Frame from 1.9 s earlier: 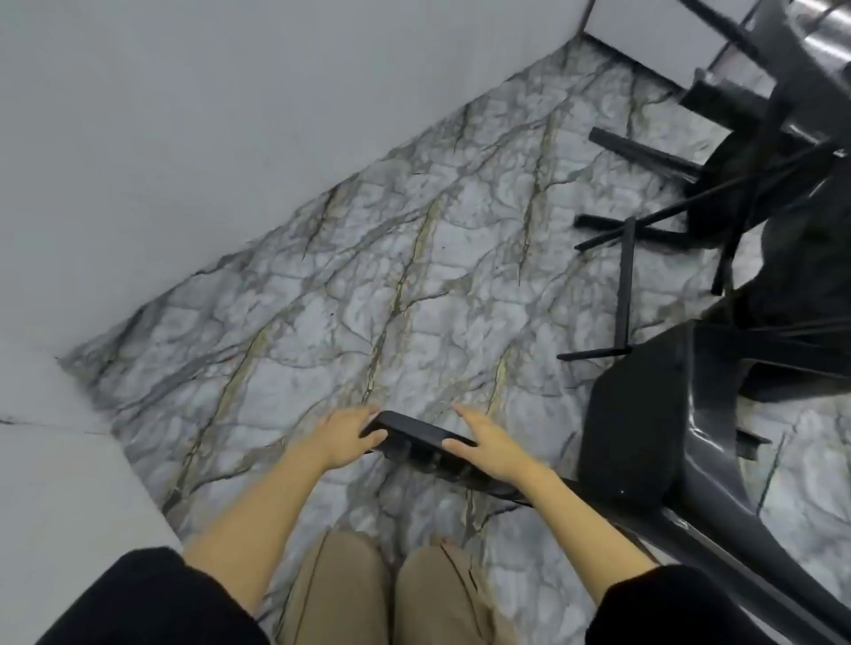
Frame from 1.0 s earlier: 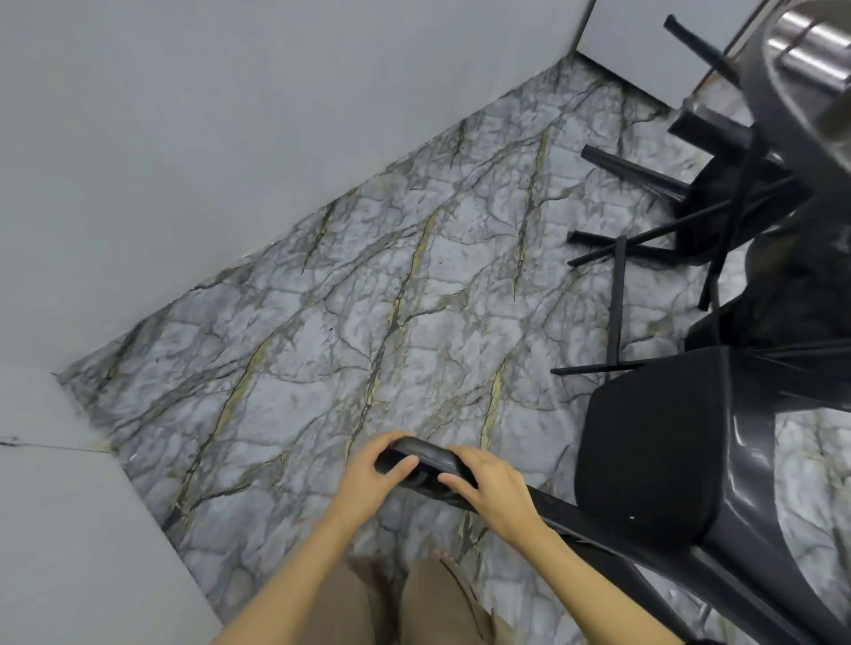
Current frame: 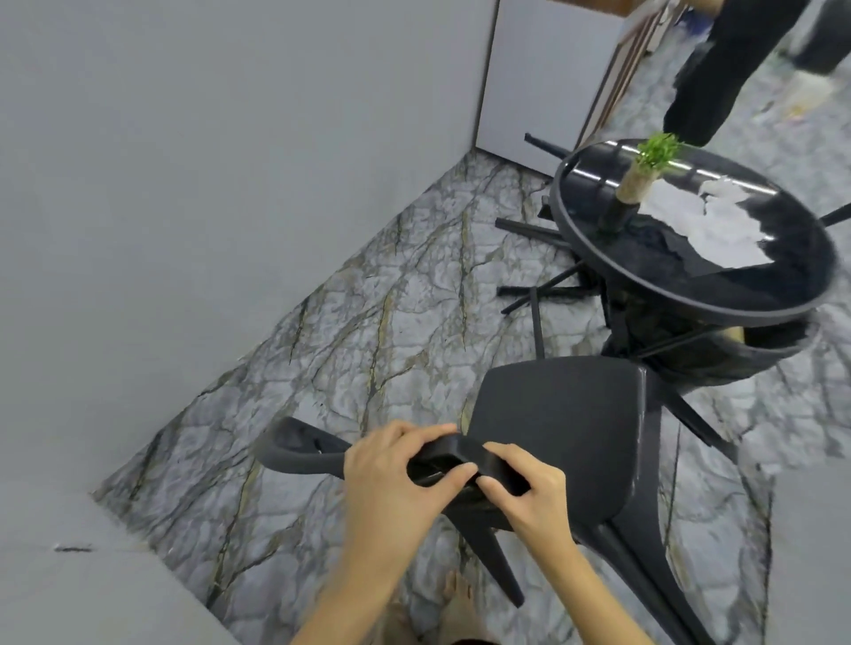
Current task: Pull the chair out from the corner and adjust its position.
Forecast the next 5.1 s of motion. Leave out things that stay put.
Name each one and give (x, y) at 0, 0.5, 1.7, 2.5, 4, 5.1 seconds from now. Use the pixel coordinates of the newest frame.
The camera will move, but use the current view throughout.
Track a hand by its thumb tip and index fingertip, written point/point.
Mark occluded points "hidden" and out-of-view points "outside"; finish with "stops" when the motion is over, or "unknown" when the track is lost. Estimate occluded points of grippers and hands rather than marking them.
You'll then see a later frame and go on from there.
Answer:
black plastic chair: (552, 446) (753, 520) outside outside outside outside
left hand: (475, 464)/(461, 428) (778, 597)/(732, 520) (753, 580)/(736, 554) (743, 424)/(761, 440) outside/(848, 425) outside
right hand: (467, 468)/(475, 444) (760, 539)/(708, 510) outside outside outside outside

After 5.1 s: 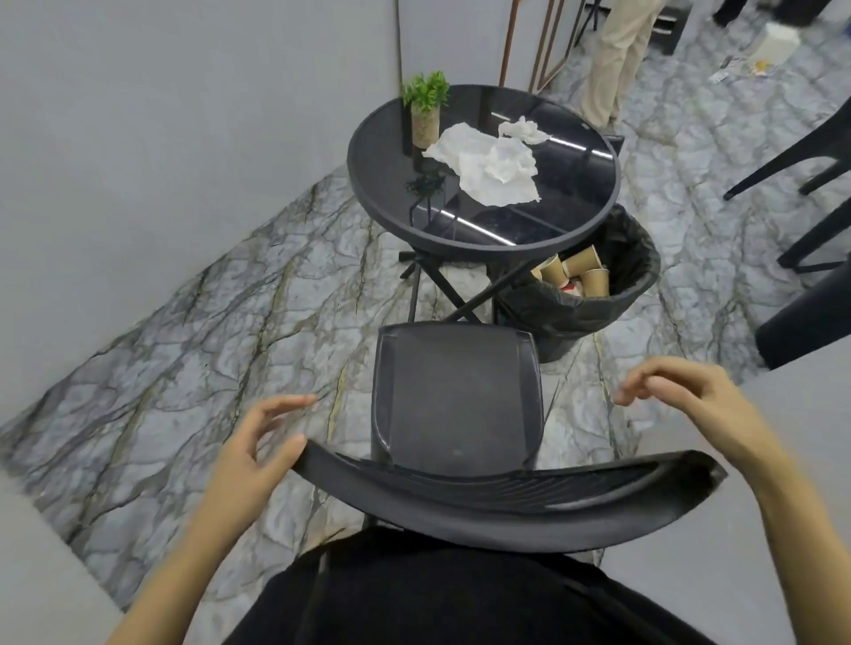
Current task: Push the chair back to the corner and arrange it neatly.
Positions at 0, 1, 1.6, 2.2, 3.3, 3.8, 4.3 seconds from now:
left hand: (306, 436)/(316, 405) (116, 362)/(116, 349) (164, 212)/(171, 207) (232, 102)/(240, 103) (381, 14)/(390, 21) (446, 1)/(457, 7) (532, 14)/(544, 21)
right hand: (629, 371)/(624, 396) (211, 335)/(236, 315) (226, 206)/(252, 201) (278, 108)/(296, 111) (402, 27)/(418, 37) (454, 21)/(469, 33) (531, 34)/(541, 49)

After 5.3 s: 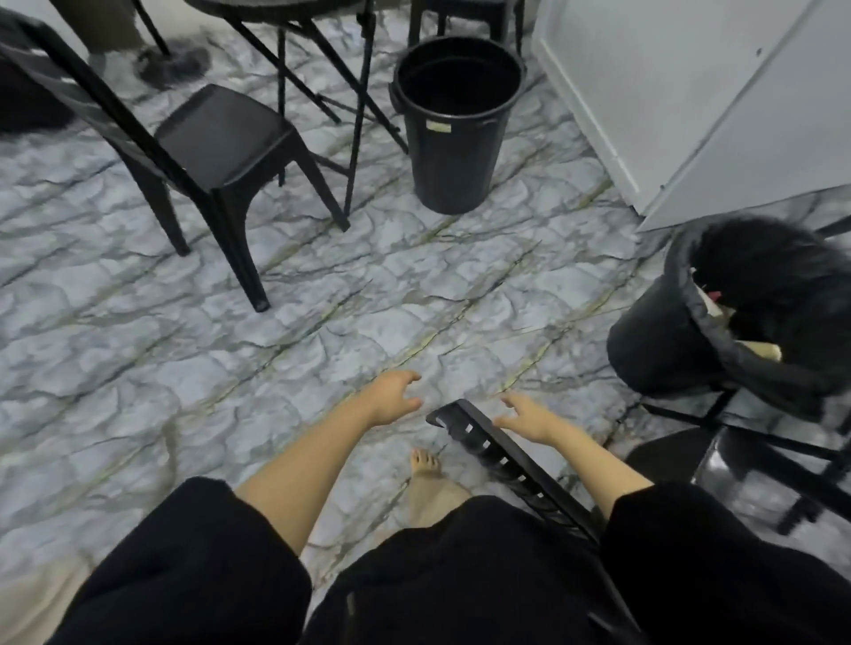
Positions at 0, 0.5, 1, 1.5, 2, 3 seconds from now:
black plastic chair: (652, 472) (652, 472) (652, 472) (635, 511) (638, 513) (663, 534)
left hand: (422, 399)/(416, 375) (443, 375)/(443, 363) (462, 385)/(466, 380) (469, 407)/(473, 409) (478, 399)/(484, 402) (670, 602)/(694, 578)
right hand: (491, 419)/(503, 398) (500, 423)/(518, 414) (484, 407)/(496, 399) (469, 410)/(478, 404) (477, 401)/(489, 402) (660, 613)/(679, 556)

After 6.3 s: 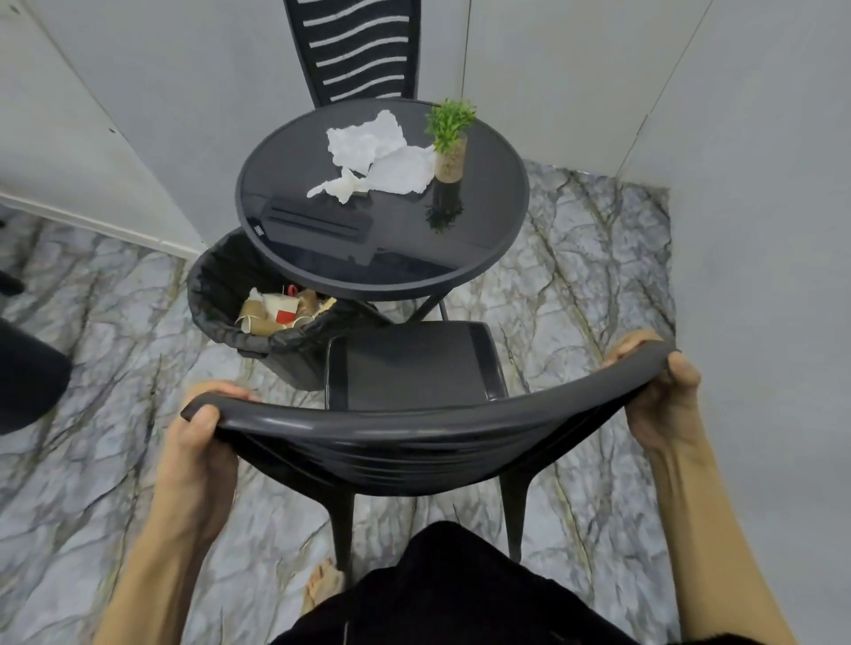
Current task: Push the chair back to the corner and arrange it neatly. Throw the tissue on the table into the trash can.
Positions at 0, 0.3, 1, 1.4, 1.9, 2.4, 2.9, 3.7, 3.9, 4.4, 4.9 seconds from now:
black plastic chair: hidden (417, 427) (423, 485) (422, 499) (435, 441) stops

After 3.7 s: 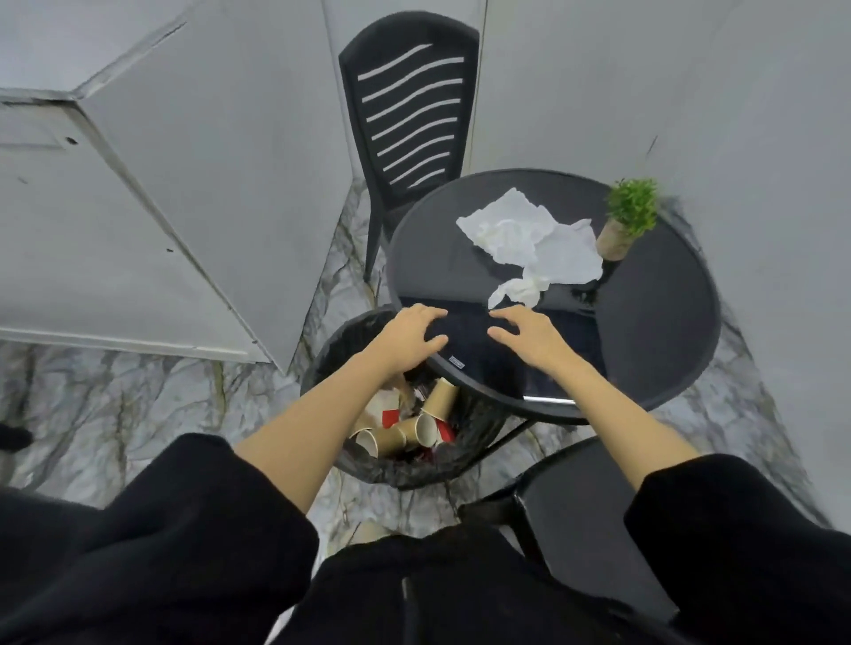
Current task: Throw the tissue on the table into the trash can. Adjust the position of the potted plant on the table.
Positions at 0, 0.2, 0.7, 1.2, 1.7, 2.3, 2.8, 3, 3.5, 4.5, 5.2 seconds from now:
crumpled white tissues: (529, 243) (529, 243) (529, 243) (531, 241) (513, 267) (356, 275) (330, 329) (343, 341) (361, 346) (366, 335) hidden
left hand: (445, 338)/(444, 311) (458, 296)/(461, 274) (483, 242)/(493, 228) (500, 252)/(513, 248) (481, 276)/(492, 277) (325, 306)/(336, 299) (310, 351)/(320, 343) (327, 352)/(338, 345) (355, 364)/(366, 355) (412, 294)/(425, 285) (464, 293)/(470, 272)
right hand: (491, 330)/(491, 314) (500, 295)/(499, 285) (516, 269)/(527, 252) (534, 283)/(533, 274) (509, 291)/(503, 295) (357, 301)/(356, 303) (336, 348)/(335, 348) (352, 356)/(352, 356) (379, 364)/(382, 354) (472, 305)/(478, 292) (572, 274)/(596, 260)

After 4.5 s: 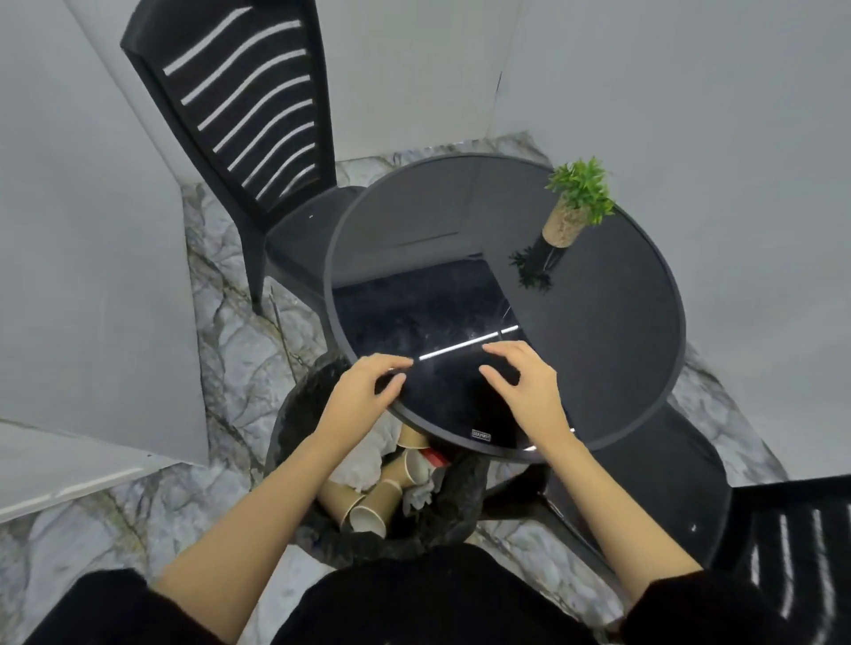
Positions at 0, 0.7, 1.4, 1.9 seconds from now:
small potted green plant: (574, 205) (574, 205) (550, 214) (518, 257)
left hand: (402, 378)/(411, 359) (446, 340)/(439, 310) stops
right hand: (482, 368)/(481, 349) (546, 279)/(561, 255) (520, 242)/(548, 231) (497, 288)/(516, 274)

